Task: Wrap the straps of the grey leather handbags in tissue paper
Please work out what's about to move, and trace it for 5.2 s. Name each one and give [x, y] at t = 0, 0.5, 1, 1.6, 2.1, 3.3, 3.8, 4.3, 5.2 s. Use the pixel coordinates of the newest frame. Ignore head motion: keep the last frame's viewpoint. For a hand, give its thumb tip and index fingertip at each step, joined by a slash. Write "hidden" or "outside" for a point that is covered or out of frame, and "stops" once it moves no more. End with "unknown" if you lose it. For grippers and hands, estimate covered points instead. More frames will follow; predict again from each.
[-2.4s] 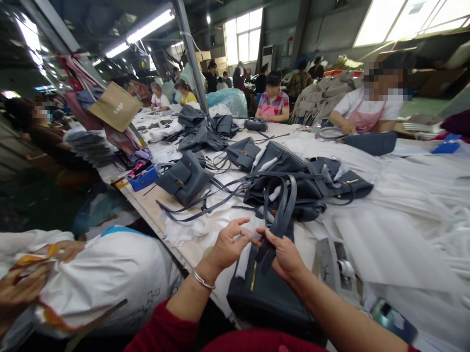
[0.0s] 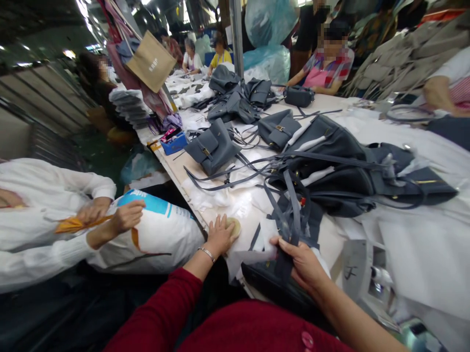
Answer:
grey leather handbag with gold zipper: [288, 259] [295, 268] [300, 271] [305, 271] [309, 270] [305, 269] stops
translucent white tissue paper sheet: [242, 259] [266, 242] [268, 243] [271, 244] [276, 246] [279, 246] [279, 243] [282, 249] [280, 241]
left hand: [236, 236]/[234, 226] [266, 223]/[263, 231] unknown
right hand: [280, 240]/[275, 240] [281, 239]/[272, 237] [311, 224]/[299, 224] [319, 215]/[306, 216] [314, 215]/[304, 221] [317, 213]/[315, 221] [312, 216]/[314, 227] [304, 230]/[302, 239] [305, 224]/[304, 232]

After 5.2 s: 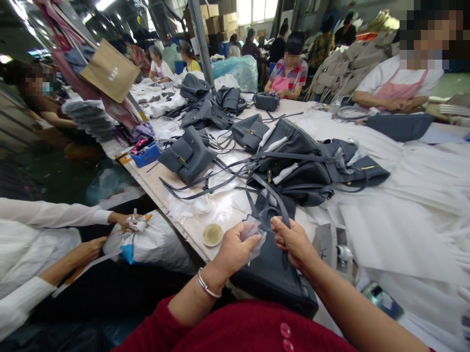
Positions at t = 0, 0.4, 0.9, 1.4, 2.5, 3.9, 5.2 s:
grey leather handbag with gold zipper: [273, 262] [273, 261] [270, 259] [273, 260] [275, 258] [272, 262] [265, 270]
translucent white tissue paper sheet: [253, 240] [254, 241] [246, 246] [250, 244] [250, 248] [249, 244] [229, 245]
left hand: [261, 237]/[259, 229] [265, 240]/[259, 227] [250, 229]/[255, 230] [260, 228]/[262, 236] [261, 236]/[259, 237] [251, 241]/[249, 227] [235, 222]/[238, 236]
right hand: [272, 219]/[274, 227] [265, 223]/[269, 232] [262, 226]/[266, 232] [267, 227]/[266, 228] [290, 204]/[286, 202] [267, 195]/[266, 199] [245, 207]/[245, 205]

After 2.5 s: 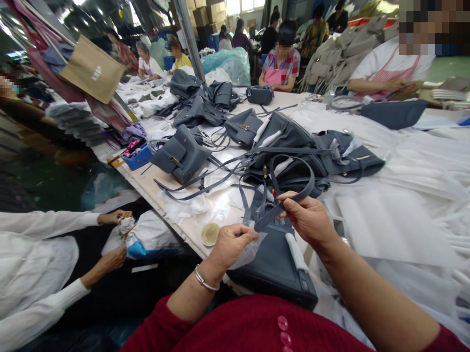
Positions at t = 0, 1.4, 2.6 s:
grey leather handbag with gold zipper: [272, 256] [269, 261] [262, 270]
translucent white tissue paper sheet: [248, 247] [246, 244] [225, 247]
left hand: [257, 234]/[256, 236] [247, 241]/[245, 226] [230, 223]/[233, 237]
right hand: [284, 201]/[281, 199] [262, 193]/[261, 196] [239, 207]/[239, 204]

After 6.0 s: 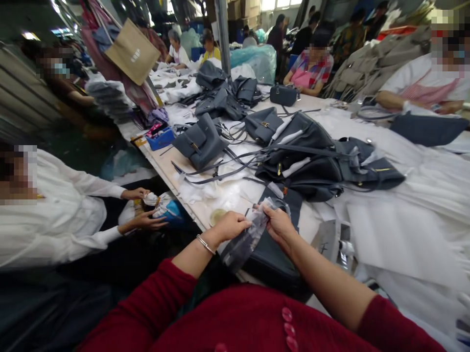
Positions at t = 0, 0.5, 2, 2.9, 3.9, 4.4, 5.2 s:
translucent white tissue paper sheet: [246, 238] [247, 238] [256, 230] stops
left hand: [251, 223]/[242, 232] [252, 221]/[247, 228] [252, 231]/[250, 238] [261, 212]/[261, 218] [258, 218]/[257, 226] [254, 220]/[253, 222] [257, 223]/[254, 232]
right hand: [262, 204]/[263, 204] [265, 204]/[265, 203] [267, 204]/[266, 205] [258, 209]/[259, 207] [261, 207]/[260, 205] [261, 207]/[263, 205] [256, 216]/[257, 209]

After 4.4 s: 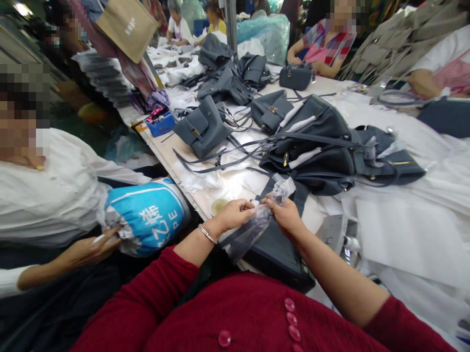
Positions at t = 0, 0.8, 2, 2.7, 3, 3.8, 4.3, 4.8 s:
translucent white tissue paper sheet: [256, 221] [258, 222] [255, 210] [263, 224] [260, 227] [261, 223] [268, 214] [267, 219]
left hand: [256, 213]/[255, 215] [259, 216]/[255, 225] [246, 216]/[243, 203] [257, 218]/[260, 218] [255, 220]/[252, 225] [259, 224]/[258, 220] [267, 209]/[269, 213] [264, 225]/[264, 226]
right hand: [265, 200]/[266, 197] [258, 209]/[260, 202] [285, 189]/[279, 188] [281, 189]/[277, 189] [275, 191]/[271, 192] [281, 188]/[275, 189] [270, 198]/[267, 195] [279, 187]/[280, 187]

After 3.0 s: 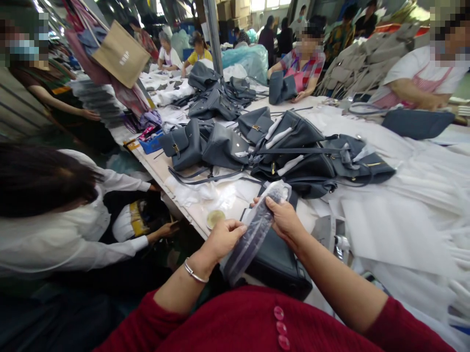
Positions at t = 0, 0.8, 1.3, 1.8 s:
translucent white tissue paper sheet: [254, 233] [255, 229] [260, 220] [261, 225]
left hand: [249, 227]/[247, 232] [253, 230]/[252, 227] [260, 216]/[262, 219] [258, 230]/[258, 233]
right hand: [265, 197]/[262, 199] [270, 194]/[265, 196] [261, 204]/[258, 202] [268, 194]/[270, 193]

